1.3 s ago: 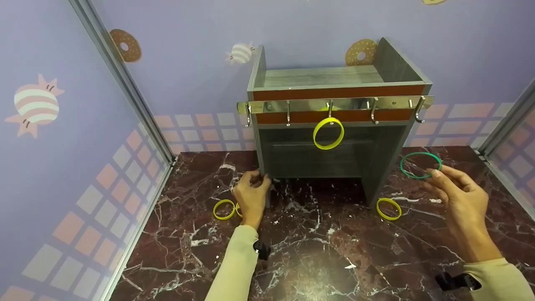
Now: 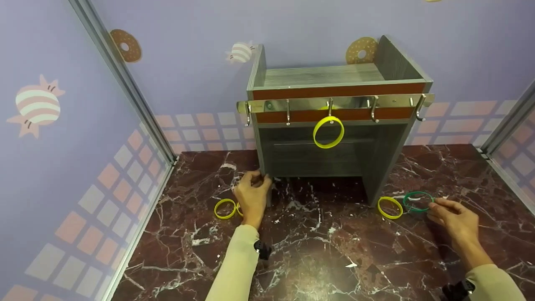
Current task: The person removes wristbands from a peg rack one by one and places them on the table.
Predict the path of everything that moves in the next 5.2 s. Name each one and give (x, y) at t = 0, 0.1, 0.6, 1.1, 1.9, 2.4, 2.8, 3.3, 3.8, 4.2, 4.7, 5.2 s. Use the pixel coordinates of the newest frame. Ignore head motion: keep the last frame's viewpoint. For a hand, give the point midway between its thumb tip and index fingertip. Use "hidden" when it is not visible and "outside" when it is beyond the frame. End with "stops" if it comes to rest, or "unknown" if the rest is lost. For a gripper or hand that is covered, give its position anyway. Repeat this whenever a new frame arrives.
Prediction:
yellow wristband: (329, 132) (329, 132) (329, 132) (329, 132) (329, 132) (329, 132) (329, 132) (329, 132) (329, 132) (329, 133) (334, 131) (353, 136)
right hand: (426, 198) (425, 200) (422, 207) (425, 204) (396, 181) (368, 168) (354, 154) (342, 144) (335, 137) (339, 133) (346, 131) (364, 138)

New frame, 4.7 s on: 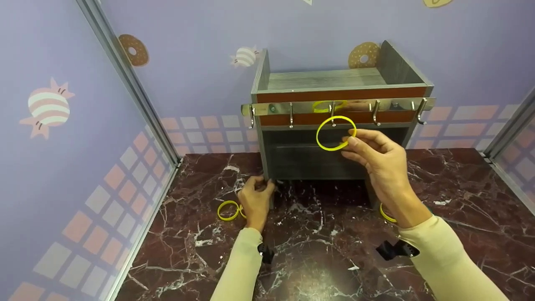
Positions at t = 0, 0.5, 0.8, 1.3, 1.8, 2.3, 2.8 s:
yellow wristband: (336, 134) (355, 139) (363, 146) (378, 159) (401, 169) (422, 177) (439, 189)
right hand: (348, 134) (366, 141) (374, 148) (388, 161) (410, 171) (432, 179) (449, 188)

